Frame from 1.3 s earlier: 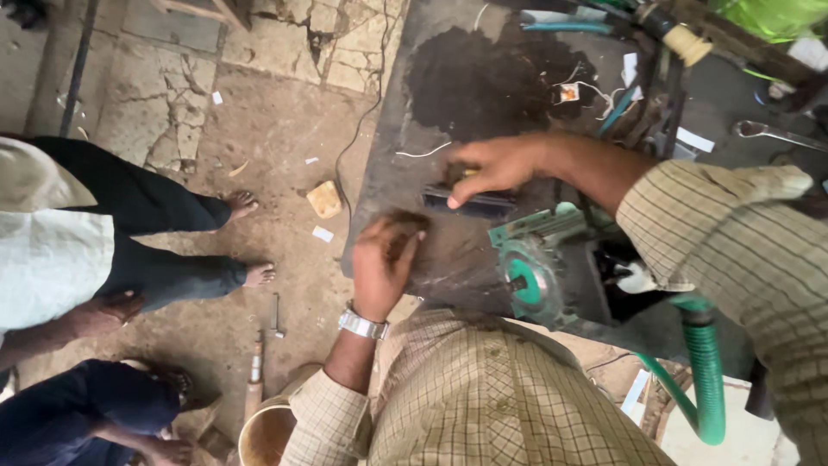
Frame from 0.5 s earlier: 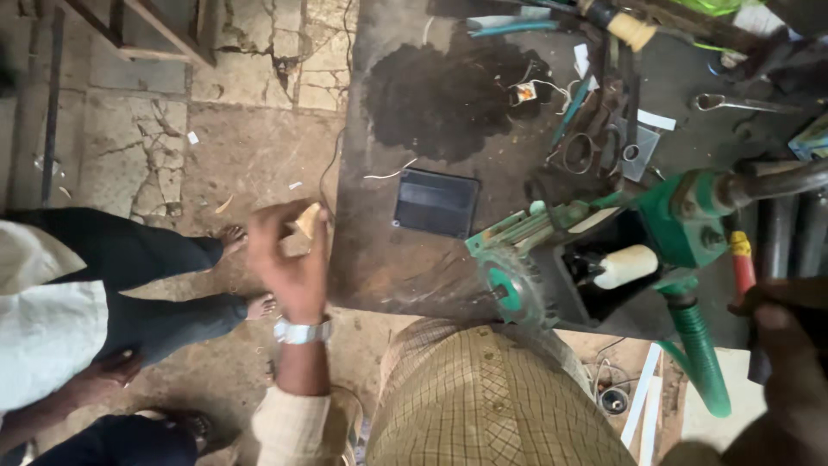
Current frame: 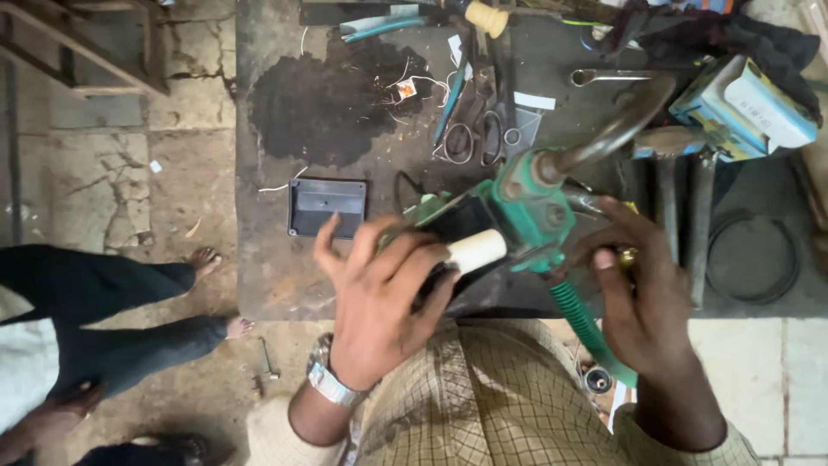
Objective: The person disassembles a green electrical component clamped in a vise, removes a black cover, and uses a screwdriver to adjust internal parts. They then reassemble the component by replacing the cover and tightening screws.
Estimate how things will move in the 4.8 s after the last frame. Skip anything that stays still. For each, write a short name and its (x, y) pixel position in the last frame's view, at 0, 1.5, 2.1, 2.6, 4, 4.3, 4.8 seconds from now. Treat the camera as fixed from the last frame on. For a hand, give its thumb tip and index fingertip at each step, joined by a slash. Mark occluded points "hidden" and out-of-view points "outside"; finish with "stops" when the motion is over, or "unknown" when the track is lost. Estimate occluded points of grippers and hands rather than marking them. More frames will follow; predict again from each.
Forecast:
yellow-handled screwdriver: (626, 256) (519, 293) (523, 270) (524, 250) (507, 249) (502, 253) (495, 259)
white cylindrical capacitor: (475, 251) (471, 282) (481, 269) (476, 255) (453, 255) (445, 264) (440, 264)
left hand: (449, 281)/(440, 259) (402, 304)/(398, 286) (379, 310)/(362, 292) (385, 317)/(371, 296) (388, 284)/(370, 254) (388, 282)/(380, 270) (384, 282)/(375, 266)
right hand: (602, 251)/(611, 202) (473, 310)/(474, 268) (501, 276)/(493, 254) (495, 254)/(486, 235) (468, 266)/(445, 236) (459, 273)/(435, 242) (453, 271)/(436, 241)

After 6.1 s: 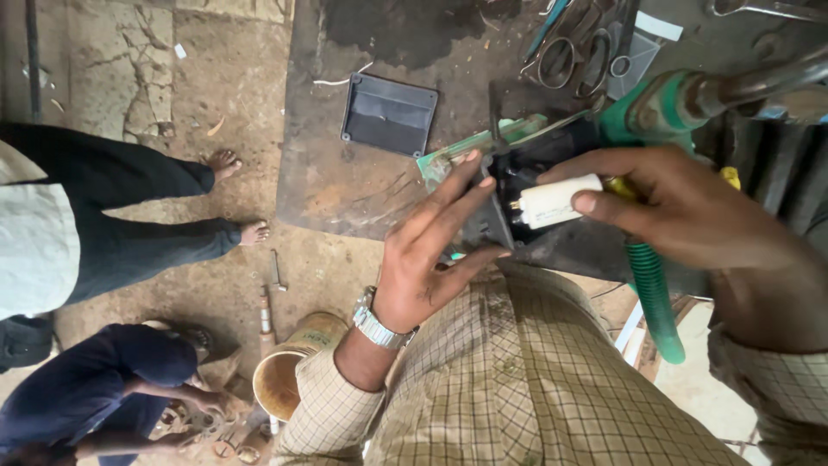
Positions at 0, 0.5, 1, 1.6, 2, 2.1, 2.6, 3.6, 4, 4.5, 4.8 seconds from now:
yellow-handled screwdriver: (620, 189) (647, 225) (660, 211) (658, 233) (669, 223) (684, 221) (752, 213) (561, 157) (581, 155) (626, 152) (623, 150)
white cylindrical capacitor: (560, 201) (575, 214) (587, 200) (582, 217) (584, 185) (581, 182) (564, 181) stops
left hand: (501, 256)/(487, 178) (503, 256)/(475, 159) (511, 253)/(480, 155) (491, 269)/(431, 165) (472, 262)/(409, 170) (473, 259)/(411, 168) (464, 223)/(443, 234) (474, 211)/(496, 173) (508, 222)/(526, 175) (419, 182)/(386, 124) (415, 178)/(375, 111)
right hand: (577, 207)/(551, 188) (583, 248)/(582, 195) (599, 239)/(597, 189) (596, 250)/(606, 210) (603, 234)/(619, 192) (618, 223)/(635, 183) (739, 194)/(739, 160) (526, 167)/(535, 157) (547, 152)/(550, 144) (652, 113)/(635, 77) (657, 110)/(649, 81)

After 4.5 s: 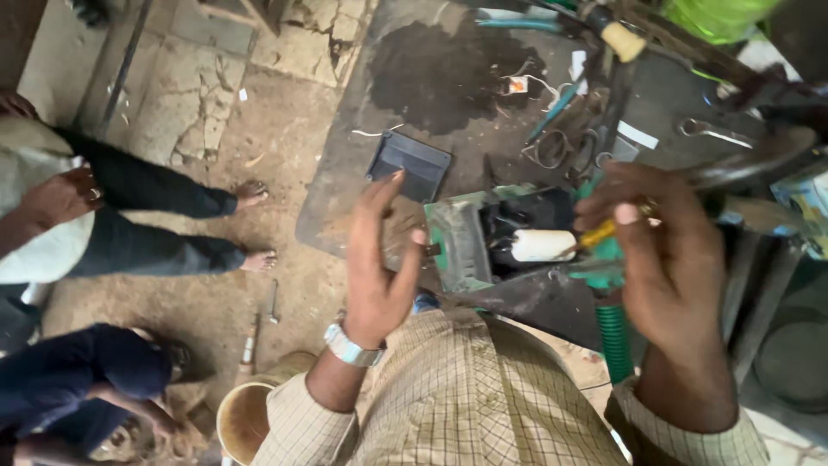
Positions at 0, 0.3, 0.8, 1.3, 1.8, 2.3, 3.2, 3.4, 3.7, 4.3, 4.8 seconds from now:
black plastic cover: (410, 166) (410, 166) (410, 166) (410, 166) (410, 166) (416, 172) (542, 255) (538, 247) (532, 246) (502, 226) (451, 200)
yellow-handled screwdriver: (599, 233) (596, 231) (629, 258) (662, 285) (657, 312) (651, 336) (730, 348) (718, 342) (665, 323) (657, 301) (678, 323)
small metal screw: hidden hidden hidden hidden (461, 304) (537, 306) (670, 310) (659, 307) (614, 300) hidden hidden
left hand: (419, 229)/(400, 176) (418, 225)/(394, 164) (393, 184)/(392, 150) (398, 182)/(393, 167) (456, 322)/(459, 298) (390, 180)/(377, 156) (493, 296)/(493, 295) (500, 317)/(504, 280) (521, 304)/(513, 256) (503, 280)/(475, 238) (461, 252)/(416, 215)
right hand: (622, 204)/(611, 173) (625, 203)/(620, 178) (641, 227)/(639, 212) (629, 269)/(632, 255) (461, 332)/(466, 309) (592, 317)/(603, 309) (673, 319)/(692, 319) (661, 313)/(678, 311) (618, 304)/(629, 301) (638, 296)/(645, 286) (633, 294)/(644, 285)

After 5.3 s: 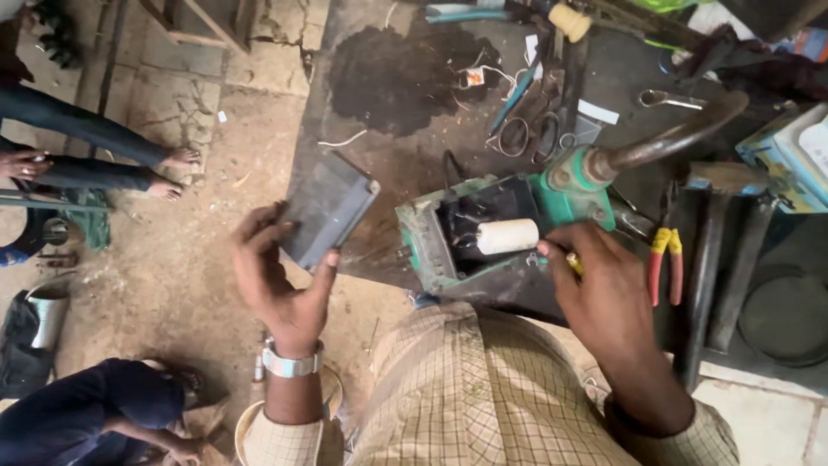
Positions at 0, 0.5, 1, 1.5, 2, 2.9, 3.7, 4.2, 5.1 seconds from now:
black plastic cover: (326, 210) (326, 226) (343, 236) (402, 222) (443, 219) (422, 230) (377, 210) (485, 225) (519, 222)
yellow-handled screwdriver: (572, 261) hidden hidden hidden hidden (565, 264) (580, 259) (657, 278) (574, 288)
left hand: (337, 249)/(288, 224) (348, 264)/(296, 234) (362, 273)/(310, 240) (405, 270)/(357, 226) (439, 268)/(403, 220) (439, 295)/(367, 266) (384, 275)/(276, 181) (482, 282)/(438, 192) (480, 283)/(476, 200)
right hand: (541, 250)/(553, 243) (551, 262)/(546, 244) (539, 256)/(543, 245) (532, 259)/(538, 246) (525, 249)/(530, 242) (529, 261)/(542, 250) (546, 247)/(554, 240) (621, 259)/(634, 251) (548, 277)/(547, 250)

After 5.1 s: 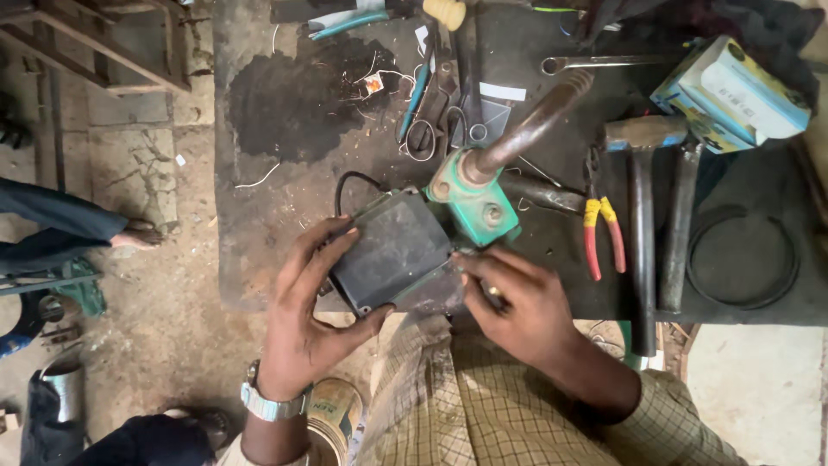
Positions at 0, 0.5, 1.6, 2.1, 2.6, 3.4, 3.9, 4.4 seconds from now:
black plastic cover: (391, 252) (382, 253) (384, 257) (376, 257) (372, 254) (377, 252) (383, 249) (385, 247)
yellow-handled screwdriver: (494, 293) (503, 289) (520, 290) (476, 284) (497, 272) (536, 250) (530, 236) (497, 244)
small metal screw: (453, 256) (450, 256) (462, 271) (445, 265) hidden hidden hidden hidden
left hand: (386, 312)/(354, 233) (401, 302)/(369, 235) (411, 301)/(381, 246) (403, 302)/(372, 246) (395, 296)/(365, 238) (399, 293)/(371, 242) (402, 292)/(377, 239) (406, 294)/(381, 235)
right hand: (468, 285)/(460, 258) (467, 285)/(457, 255) (474, 284)/(468, 270) (457, 278)/(454, 266) (448, 283)/(450, 269) (518, 248)/(515, 214) (514, 235)/(561, 190) (487, 249)/(519, 215)

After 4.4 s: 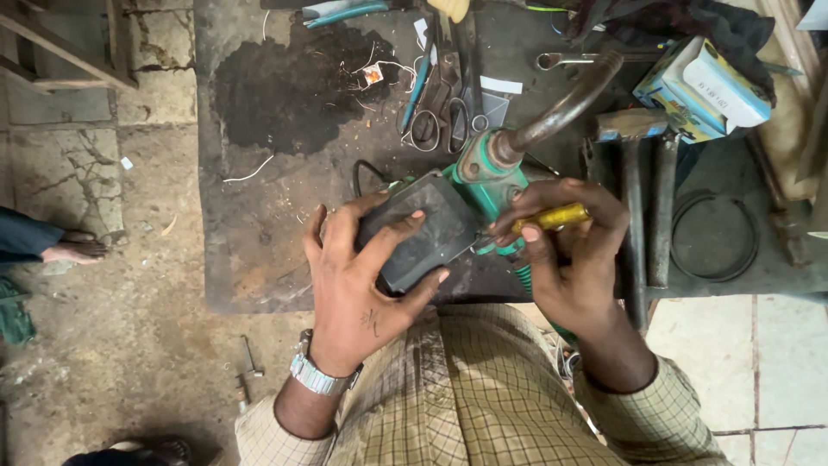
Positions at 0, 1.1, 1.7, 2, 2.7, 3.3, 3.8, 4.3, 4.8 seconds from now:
black plastic cover: (419, 233) (422, 230) (438, 230) (439, 229) stops
yellow-handled screwdriver: (541, 221) (517, 230) (513, 222) (510, 230) (514, 221) (505, 229) (511, 229) (515, 221) (505, 225)
left hand: (440, 280)/(419, 219) (442, 283)/(420, 218) (464, 267)/(454, 206) (467, 262)/(455, 201) (463, 265)/(466, 204) (461, 260)/(482, 223) (462, 260)/(482, 223) (461, 261)/(484, 221) (460, 261)/(475, 216)
right hand: (526, 229)/(568, 190) (522, 224)/(517, 185) (529, 221)/(517, 191) (508, 228)/(515, 190) (519, 216)/(518, 190) (516, 230)/(516, 204) (529, 231)/(511, 202) (515, 229)/(521, 197) (523, 212)/(528, 194)

